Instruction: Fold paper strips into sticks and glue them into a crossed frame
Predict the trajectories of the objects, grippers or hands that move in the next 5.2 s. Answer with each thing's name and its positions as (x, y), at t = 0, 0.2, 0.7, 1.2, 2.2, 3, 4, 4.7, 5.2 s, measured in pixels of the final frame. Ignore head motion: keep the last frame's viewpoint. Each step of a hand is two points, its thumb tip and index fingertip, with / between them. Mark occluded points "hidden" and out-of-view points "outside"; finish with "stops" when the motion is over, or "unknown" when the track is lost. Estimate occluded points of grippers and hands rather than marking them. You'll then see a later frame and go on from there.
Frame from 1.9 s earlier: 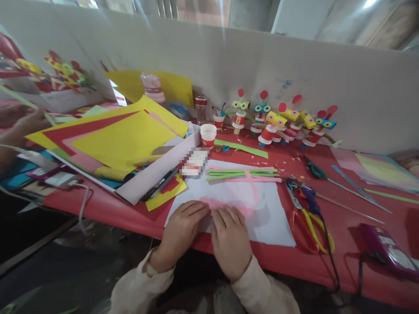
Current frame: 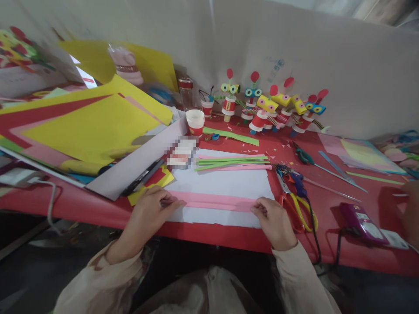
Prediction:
pink paper strip: (216, 202) (216, 202) (217, 203) (216, 203) (215, 204) (207, 202) (244, 184) (208, 199) (209, 197)
left hand: (182, 200)/(172, 206) (177, 199)/(167, 206) (170, 204)/(182, 203) (202, 232)/(210, 207) (183, 232)/(184, 205) (183, 236)/(180, 213) (211, 187)/(212, 191) (219, 210)/(223, 210) (231, 210)/(228, 210)
right hand: (253, 207)/(254, 211) (254, 208)/(255, 212) (259, 214)/(250, 211) (221, 232)/(221, 204) (246, 233)/(252, 211) (240, 210)/(241, 199) (256, 221)/(256, 207) (243, 210)/(237, 202) (242, 206)/(237, 204)

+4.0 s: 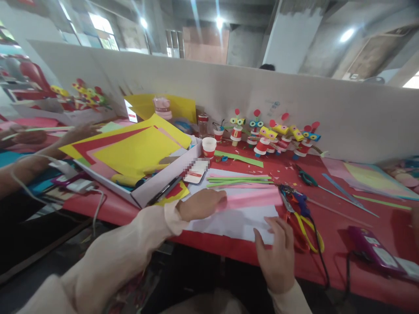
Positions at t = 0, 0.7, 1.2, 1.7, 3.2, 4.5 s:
pink paper strip: (249, 198) (217, 211) (219, 210) (220, 211) (219, 208) (224, 211)
left hand: (221, 199)/(222, 203) (227, 222)/(231, 223) (237, 223)/(235, 223) (233, 218)/(235, 219) (236, 211)/(233, 211) (204, 209)/(196, 213)
right hand: (260, 231)/(259, 219) (249, 224)/(243, 216) (248, 220)/(243, 218) (250, 218)/(247, 220) (263, 218)/(254, 210) (233, 230)/(228, 212)

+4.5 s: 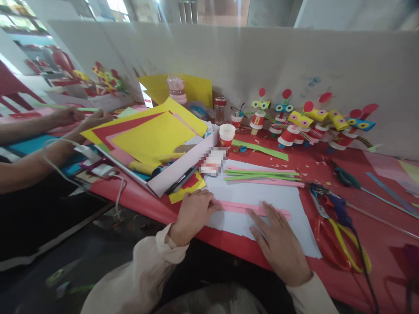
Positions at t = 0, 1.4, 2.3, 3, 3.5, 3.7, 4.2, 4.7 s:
pink paper strip: (244, 208) (239, 207) (232, 212) (233, 215) (227, 216) (225, 213) (235, 209) (238, 204)
left hand: (222, 205)/(214, 208) (259, 232)/(260, 212) (253, 216)/(260, 216) (257, 226)/(260, 226) (258, 220)/(263, 220) (253, 211)/(255, 216) unknown
right hand: (253, 231)/(249, 211) (280, 229)/(281, 210) (281, 220)/(279, 221) (282, 227)/(277, 228) (275, 219)/(274, 224) (272, 216)/(271, 221) (281, 207)/(280, 212) (278, 201)/(277, 203)

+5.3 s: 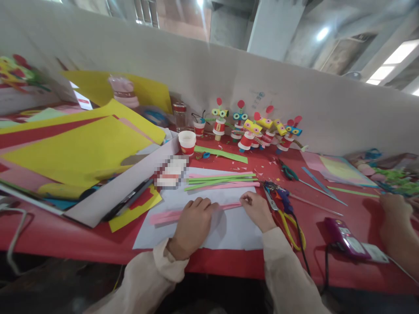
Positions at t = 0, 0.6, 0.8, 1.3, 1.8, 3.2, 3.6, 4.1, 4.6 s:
blue hot glue gun: (282, 194) (282, 194) (282, 194) (282, 194) (281, 195) (250, 213) (259, 210) (268, 207) (270, 205)
right hand: (243, 200)/(241, 201) (234, 205)/(230, 203) (224, 207)/(221, 208) (262, 198)/(259, 198) (280, 199)/(283, 200) (251, 223)/(252, 210) (259, 220)/(258, 212) (267, 216)/(267, 209) (270, 214)/(271, 207)

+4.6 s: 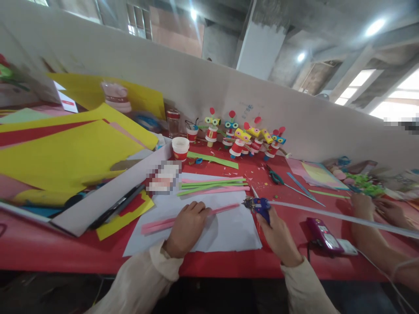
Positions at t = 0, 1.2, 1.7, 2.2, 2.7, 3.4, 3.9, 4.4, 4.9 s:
pink paper strip: (192, 217) (192, 217) (182, 202) (181, 215) (157, 217) (152, 214) (215, 198) (225, 195) (209, 219)
blue hot glue gun: (259, 207) (269, 198) stops
left hand: (205, 217)/(210, 215) (213, 216)/(214, 219) (198, 193)/(202, 197) (206, 200)/(206, 208) (185, 206)/(191, 212) (176, 215)/(184, 219) (207, 218)/(213, 214) (205, 221)/(206, 230) (187, 216)/(192, 222)
right hand: (259, 215)/(260, 210) (227, 212)/(220, 213) (213, 194)/(216, 186) (216, 197)/(215, 200) (224, 193)/(223, 193) (224, 211)/(222, 214) (214, 228)/(213, 235) (206, 239)/(200, 243) (204, 221)/(195, 218)

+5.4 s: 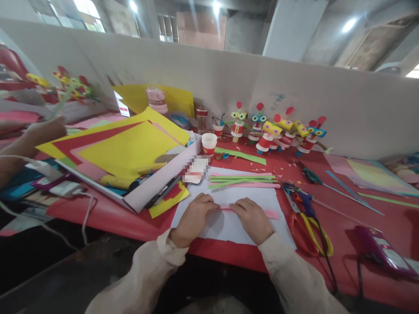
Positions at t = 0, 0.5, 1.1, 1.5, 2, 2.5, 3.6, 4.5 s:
pink paper strip: (234, 208) (234, 210) (233, 210) (235, 210) (237, 211) (227, 207) (229, 205) (225, 205)
blue hot glue gun: (304, 198) (304, 198) (304, 198) (304, 198) (304, 198) (304, 198) (301, 195) (250, 216)
left hand: (216, 207)/(222, 209) (213, 208)/(226, 209) (210, 209)/(225, 209) (212, 209)/(226, 209) (211, 208)/(225, 209) (206, 212)/(221, 209) (215, 207)/(225, 207) (208, 209)/(214, 209)
right hand: (235, 212)/(229, 208) (242, 216)/(234, 212) (264, 218)/(255, 214) (277, 220)/(266, 214) (275, 221)/(269, 215) (267, 214)/(266, 216) (299, 199)/(305, 199) (248, 226)/(247, 219)

